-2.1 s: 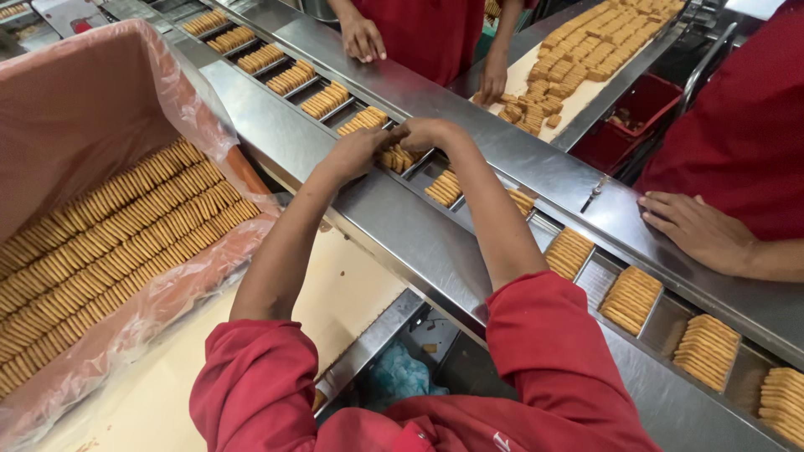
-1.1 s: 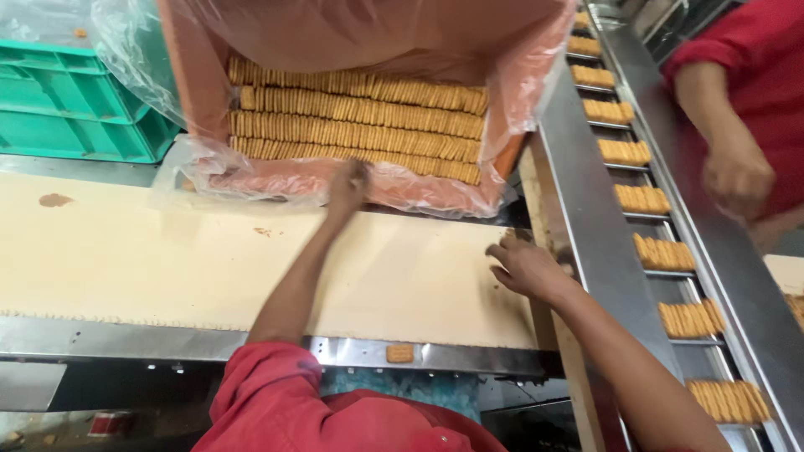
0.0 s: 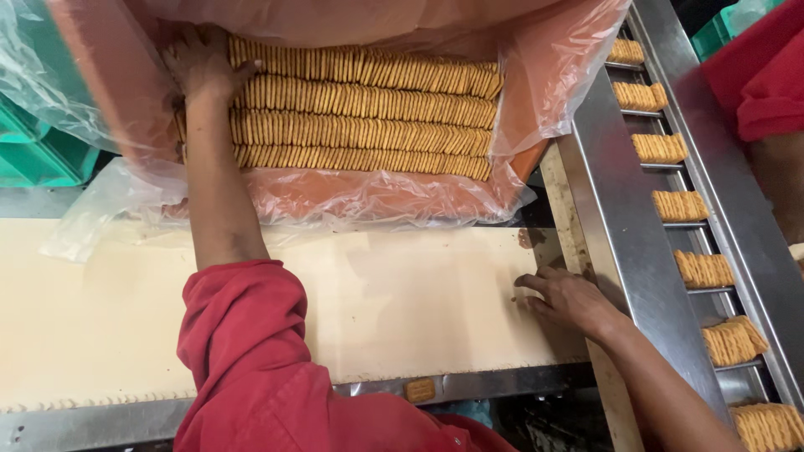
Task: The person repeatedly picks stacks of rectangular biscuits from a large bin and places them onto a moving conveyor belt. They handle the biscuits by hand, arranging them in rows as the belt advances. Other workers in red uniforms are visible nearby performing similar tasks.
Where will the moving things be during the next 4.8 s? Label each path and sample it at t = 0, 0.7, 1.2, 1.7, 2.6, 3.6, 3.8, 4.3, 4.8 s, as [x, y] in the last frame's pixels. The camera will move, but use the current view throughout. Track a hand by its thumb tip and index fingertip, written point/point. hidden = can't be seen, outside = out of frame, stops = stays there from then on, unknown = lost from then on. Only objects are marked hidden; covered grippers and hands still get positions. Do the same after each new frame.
stack of biscuits: [239, 55] [220, 45] [226, 51] [298, 163] [401, 282] [402, 271] [399, 266] [413, 281] [413, 281]
left hand: [257, 66]/[206, 29] [250, 61]/[210, 24] [247, 67]/[205, 30] [312, 161]/[304, 141] [389, 285]/[391, 262] [391, 257]/[392, 246] [378, 259]/[385, 252] [398, 291]/[396, 266] [405, 272]/[402, 263]
right hand: [527, 303]/[522, 281] [529, 296]/[517, 277] [528, 294]/[519, 275] [531, 292]/[525, 272] [429, 289]/[425, 270] [405, 273]/[418, 254] [395, 284]/[408, 255] [424, 307]/[417, 267] [419, 304]/[420, 271]

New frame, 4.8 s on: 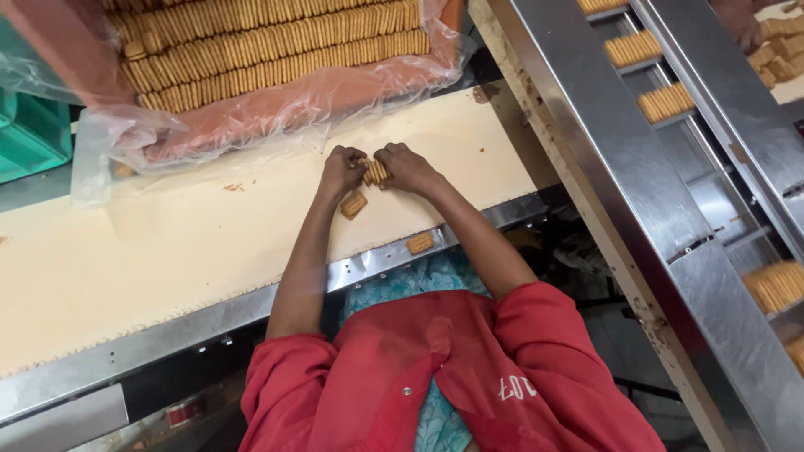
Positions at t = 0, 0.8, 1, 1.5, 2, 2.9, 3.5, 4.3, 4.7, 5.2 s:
stack of biscuits: [374, 171] [526, 36] [631, 45] hidden hidden hidden hidden hidden hidden hidden
stack of biscuits: hidden hidden hidden hidden outside [490, 138] [487, 201] [489, 174] [475, 167] [472, 154]
stack of biscuits: hidden hidden hidden hidden hidden hidden outside outside [415, 164] [422, 165]
left hand: [366, 164]/[362, 158] [355, 158]/[356, 155] [353, 167]/[352, 161] [229, 28]/[226, 12] outside [474, 151]/[473, 102] outside outside [434, 199]/[439, 173] [421, 193]/[421, 165]
right hand: [383, 189]/[377, 158] [515, 67]/[519, 28] [608, 59]/[626, 24] [483, 83]/[475, 73] [442, 124]/[426, 112] [497, 149]/[491, 99] [488, 221]/[468, 189] [484, 205]/[465, 175] [469, 224]/[455, 212] [457, 210]/[444, 199]

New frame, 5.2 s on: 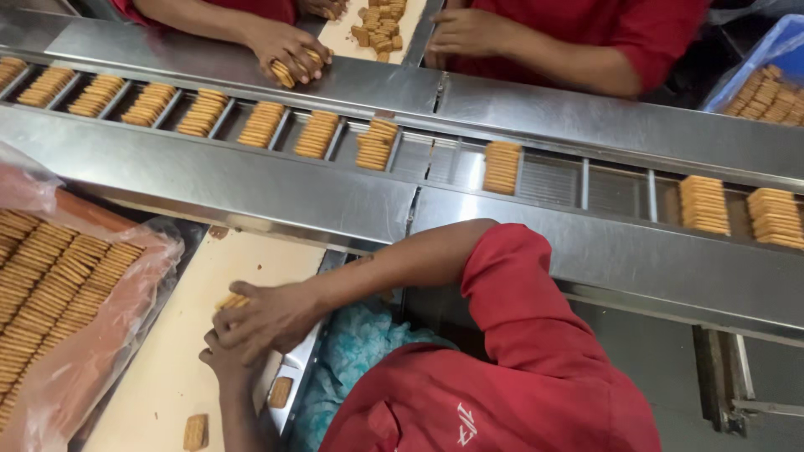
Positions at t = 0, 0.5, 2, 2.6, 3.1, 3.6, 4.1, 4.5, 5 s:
single rectangular biscuit: [195, 432] [195, 432] [195, 432] [195, 432] [195, 432] [195, 432] [169, 391] hidden hidden
stack of biscuits: [234, 303] [466, 143] hidden hidden hidden hidden hidden hidden hidden
stack of biscuits: [234, 322] [245, 311] [227, 336] [224, 331] [238, 344] [248, 350] [256, 346] [249, 350] [248, 348]
single rectangular biscuit: hidden hidden hidden hidden [92, 316] [171, 366] [171, 366] [184, 351] hidden
left hand: [266, 333]/[241, 314] [260, 318]/[242, 301] outside outside [69, 322]/[82, 313] [144, 430]/[133, 411] [171, 389]/[155, 391] [179, 351]/[174, 355] [199, 345]/[183, 339]
right hand: [275, 351]/[249, 362] [457, 173]/[443, 155] [256, 339]/[220, 335] [253, 337]/[218, 328] [265, 345]/[232, 341] [276, 349]/[244, 347] stops

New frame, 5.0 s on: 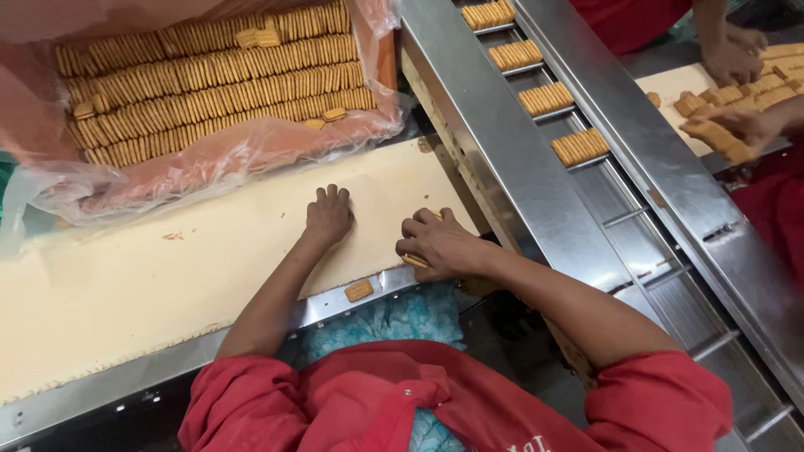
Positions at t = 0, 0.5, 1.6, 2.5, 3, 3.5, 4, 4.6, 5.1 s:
single rectangular biscuit: [358, 290] [358, 290] [358, 290] [358, 290] [358, 290] [358, 290] [358, 290] [364, 288] [340, 214]
stack of biscuits: [416, 257] [422, 262] [559, 133] hidden hidden hidden hidden hidden hidden
stack of biscuits: hidden hidden hidden [257, 11] [314, 205] [308, 223] [319, 236] [371, 216] [346, 215]
left hand: [349, 213]/[344, 199] [348, 234]/[342, 212] [291, 203]/[297, 186] [230, 60]/[222, 54] [304, 220]/[295, 208] [294, 220]/[295, 212] [313, 231]/[298, 210] [353, 299]/[357, 281] [341, 218]/[329, 219]
right hand: [420, 281]/[407, 256] [427, 285]/[409, 261] [536, 112]/[540, 99] [255, 12]/outside [315, 208]/[315, 199] [312, 241]/[299, 207] [323, 255]/[312, 221] [368, 230]/[364, 207] [341, 235]/[342, 199]

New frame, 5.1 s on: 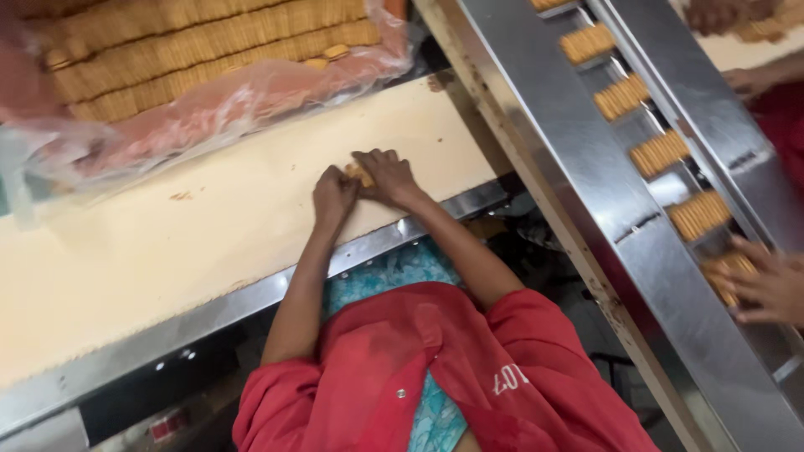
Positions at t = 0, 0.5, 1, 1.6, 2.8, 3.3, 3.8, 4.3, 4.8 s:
stack of biscuits: [361, 175] [387, 145] [638, 136] hidden hidden hidden hidden hidden hidden
stack of biscuits: hidden hidden hidden outside [476, 112] [571, 58] [573, 36] hidden hidden
left hand: [355, 178]/[343, 179] [354, 179]/[352, 195] [362, 186]/[359, 183] outside [455, 128]/[449, 86] [509, 98]/[491, 35] [354, 38]/[350, 28] [103, 14]/outside [136, 34]/[109, 7]
right hand: [358, 195]/[355, 158] [388, 157]/[372, 133] [621, 148]/[631, 129] [445, 184]/[431, 170] [496, 107]/[482, 52] [553, 73]/[563, 36] [549, 38]/[554, 24] [422, 111]/[405, 93] [429, 111]/[406, 94]

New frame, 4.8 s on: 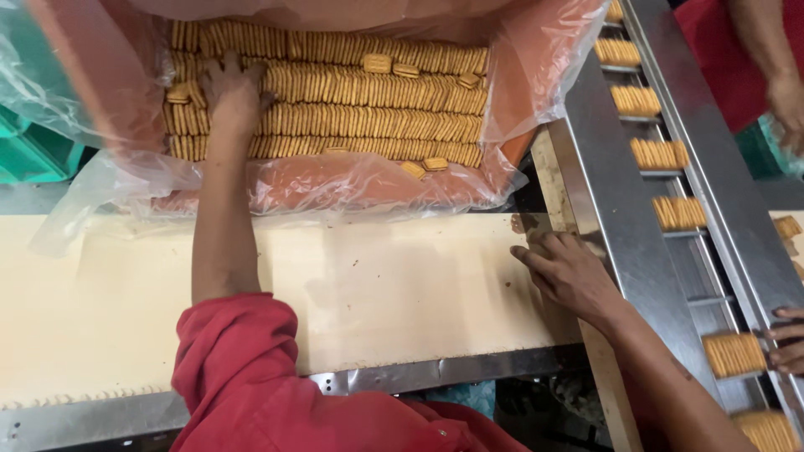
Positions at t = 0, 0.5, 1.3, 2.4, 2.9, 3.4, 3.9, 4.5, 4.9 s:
stack of biscuits: [239, 83] [406, 136] [671, 220] hidden hidden hidden hidden hidden hidden
stack of biscuits: hidden hidden hidden hidden [369, 81] [439, 104] [636, 103] hidden hidden
stack of biscuits: hidden hidden hidden hidden hidden hidden hidden [410, 69] [471, 101]
right hand: [534, 273]/[516, 249] [550, 278]/[545, 242] [651, 224]/[662, 204] [592, 241]/[600, 200] [657, 215]/[664, 207] [574, 215]/[591, 172] [619, 119]/[632, 89] [631, 20]/[633, 31] [631, 108]/[648, 69]

